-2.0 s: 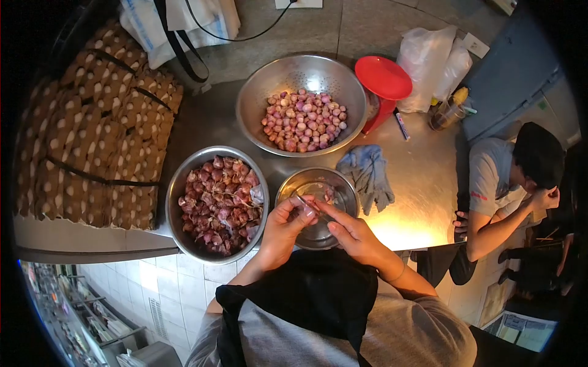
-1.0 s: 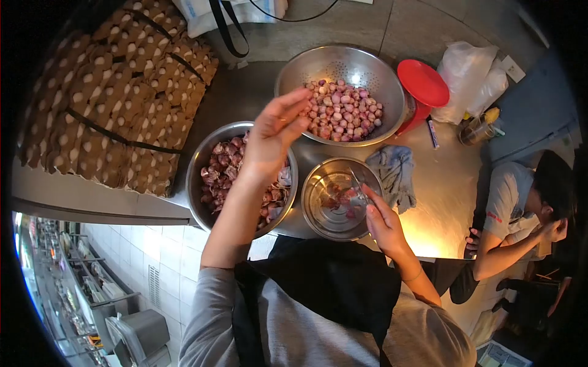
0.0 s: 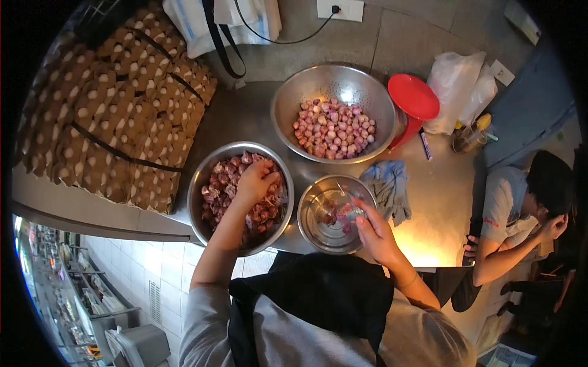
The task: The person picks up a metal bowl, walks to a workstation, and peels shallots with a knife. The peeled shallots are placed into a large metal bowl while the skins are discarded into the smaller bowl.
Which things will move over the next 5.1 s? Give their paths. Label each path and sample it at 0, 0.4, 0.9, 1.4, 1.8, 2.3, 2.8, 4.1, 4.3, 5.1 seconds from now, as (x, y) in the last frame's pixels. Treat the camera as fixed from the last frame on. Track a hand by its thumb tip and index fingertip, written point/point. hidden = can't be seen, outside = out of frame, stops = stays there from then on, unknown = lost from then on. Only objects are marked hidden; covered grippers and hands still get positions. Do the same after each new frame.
small paring knife: (347, 198) (346, 199) (343, 202) (331, 208) (336, 223) (332, 218) (348, 202) (342, 213) (339, 218) (348, 202)
round purple shallot: hidden hidden (245, 161) (321, 206) (326, 213) (330, 221) (340, 222) (331, 211) (333, 210) (340, 216)
left hand: (272, 172)/(268, 163) (252, 164)/(248, 155) (250, 165)/(241, 156) (313, 203)/(326, 193) (318, 213)/(324, 202) (329, 223)/(331, 218) (336, 226)/(341, 215) (321, 206)/(330, 197) (324, 210)/(331, 199) (341, 224)/(340, 206)
right hand: (357, 219)/(354, 203) (355, 220)/(351, 207) (353, 220)/(350, 205) (345, 228)/(341, 202) (350, 241)/(347, 214) (346, 237)/(344, 216) (361, 218)/(355, 221) (353, 232)/(348, 210) (350, 238)/(346, 213) (359, 218)/(354, 216)

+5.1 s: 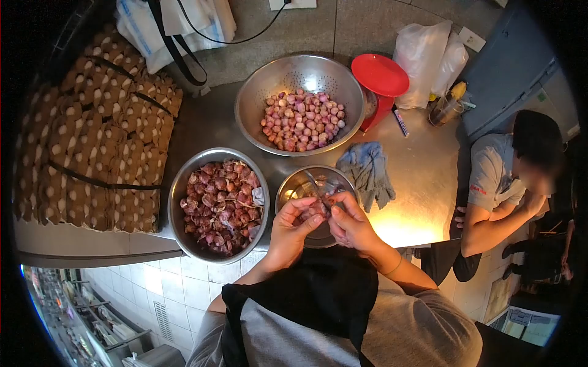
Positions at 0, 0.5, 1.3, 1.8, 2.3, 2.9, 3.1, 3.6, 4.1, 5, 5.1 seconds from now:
small paring knife: (321, 194) (321, 193) (322, 203) (326, 206) (324, 205) (319, 197) (327, 190) (324, 195) (329, 209) (322, 201) (329, 192)
left hand: (318, 217)/(314, 199) (315, 214)/(308, 194) (305, 204)/(308, 197) (319, 215)/(299, 194) (315, 215)/(300, 196) (311, 213)/(302, 199) (314, 214)/(304, 199) (309, 205)/(307, 196) (320, 215)/(307, 200) (311, 208)/(309, 195) (311, 208)/(310, 193)
right hand: (335, 208)/(330, 207) (337, 208)/(329, 210) (336, 218)/(324, 197) (334, 222)/(325, 202) (335, 221)/(327, 202) (336, 214)/(325, 198) (341, 209)/(328, 199) (340, 211)/(327, 200) (337, 222)/(325, 207) (338, 219)/(327, 208) (342, 211)/(332, 198)

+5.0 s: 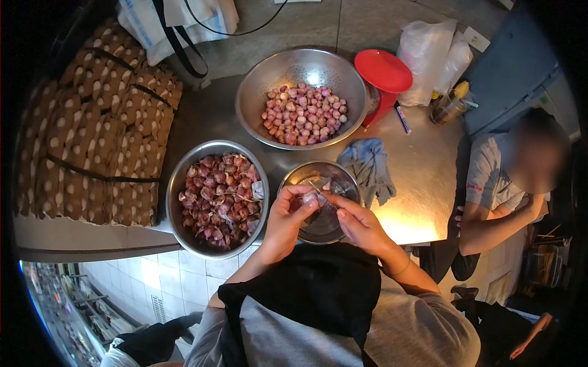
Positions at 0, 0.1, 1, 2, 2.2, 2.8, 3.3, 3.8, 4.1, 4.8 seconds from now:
small paring knife: (323, 196) (330, 187) (323, 191) (338, 183) (337, 187) (340, 180) (323, 187) (313, 188) (325, 185) (317, 207)
reddish-purple shallot: hidden hidden hidden hidden hidden hidden hidden (278, 189) (294, 196) (302, 197)
left hand: (312, 203)/(311, 190) (312, 203)/(311, 188) (313, 207)/(310, 191) (297, 194)/(308, 179) (303, 204)/(312, 194) (241, 125)/(247, 110) (220, 181)/(215, 168) (286, 200)/(281, 178) (298, 192)/(301, 176) (296, 196)/(298, 185)
right hand: (339, 214)/(328, 203) (344, 207)/(333, 193) (337, 210)/(329, 194) (350, 203)/(343, 186) (349, 204)/(345, 185) (348, 203)/(342, 185) (333, 206)/(327, 191) (331, 210)/(320, 190) (339, 209)/(330, 192) (332, 225)/(328, 195)

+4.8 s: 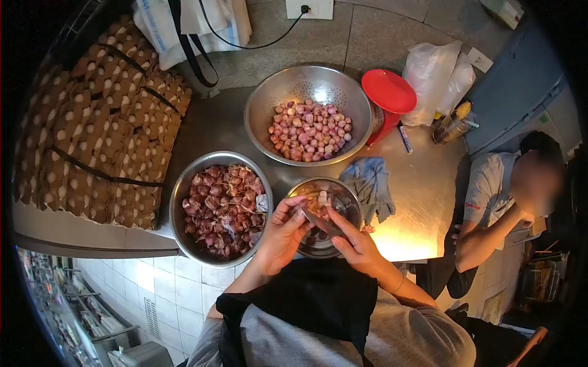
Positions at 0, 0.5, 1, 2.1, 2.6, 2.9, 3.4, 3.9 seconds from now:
small paring knife: (321, 222) (314, 214) (326, 200) (342, 195) (317, 209) (320, 210) (332, 199) (342, 196)
reddish-purple shallot: (307, 212) (308, 221) (319, 214) (317, 208) (308, 216) (310, 214) (319, 209) (319, 207)
left hand: (301, 211)/(303, 201) (315, 222)/(312, 212) (308, 214)/(309, 206) (306, 208)/(312, 191) (312, 216)/(307, 207) (314, 216)/(308, 207) (311, 215)/(312, 205) (307, 210)/(316, 198)
right hand: (334, 240)/(331, 211) (327, 233)/(323, 206) (338, 217)/(326, 210) (353, 212)/(349, 189) (332, 231)/(330, 204) (334, 229)/(328, 207) (344, 216)/(332, 203) (349, 213)/(339, 198)

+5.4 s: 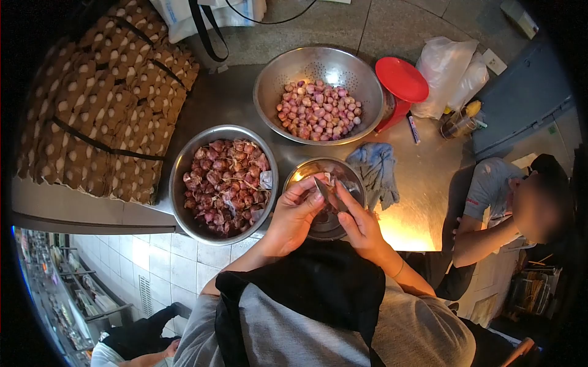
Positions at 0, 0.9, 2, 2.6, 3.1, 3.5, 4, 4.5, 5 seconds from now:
small paring knife: (328, 195) (326, 180) (338, 190) (335, 187) (356, 176) (325, 190) (328, 192) (330, 186) (335, 180)
right hand: (341, 214)/(340, 186) (338, 201)/(328, 185) (349, 210)/(344, 183) (348, 205)/(334, 189) (362, 194)/(355, 176) (341, 212)/(335, 188) (339, 210)/(334, 185) (341, 207)/(336, 185) (347, 204)/(336, 185)

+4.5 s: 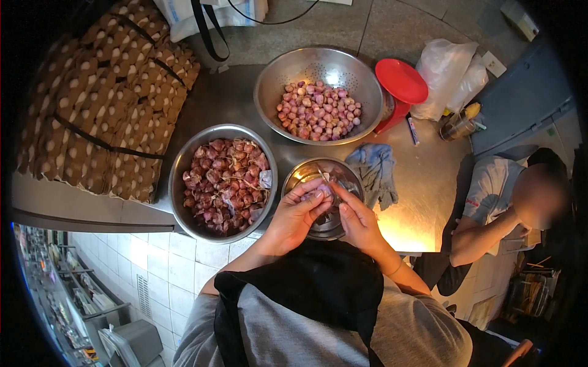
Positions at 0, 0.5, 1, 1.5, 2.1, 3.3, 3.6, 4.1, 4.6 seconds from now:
small paring knife: (329, 185) (334, 179) (328, 184) (337, 187) (329, 185) (336, 185) (331, 191) (347, 182) (345, 181)
reddish-purple shallot: (319, 193) (324, 192) (320, 192) (321, 194) (320, 194) (324, 190) (318, 193) (305, 156) (304, 178)
left hand: (316, 194)/(320, 181) (317, 194)/(322, 180) (314, 196)/(318, 183) (316, 197)/(322, 185) (323, 199)/(318, 178) (320, 192)/(329, 182) (318, 192)/(323, 179) (309, 149)/(312, 146) (308, 177)/(312, 161)
right hand: (340, 207)/(335, 185) (346, 203)/(335, 185) (341, 210)/(332, 189) (348, 201)/(337, 185) (342, 208)/(333, 188) (349, 205)/(337, 189) (342, 214)/(332, 191) (353, 199)/(350, 178) (353, 202)/(344, 182)

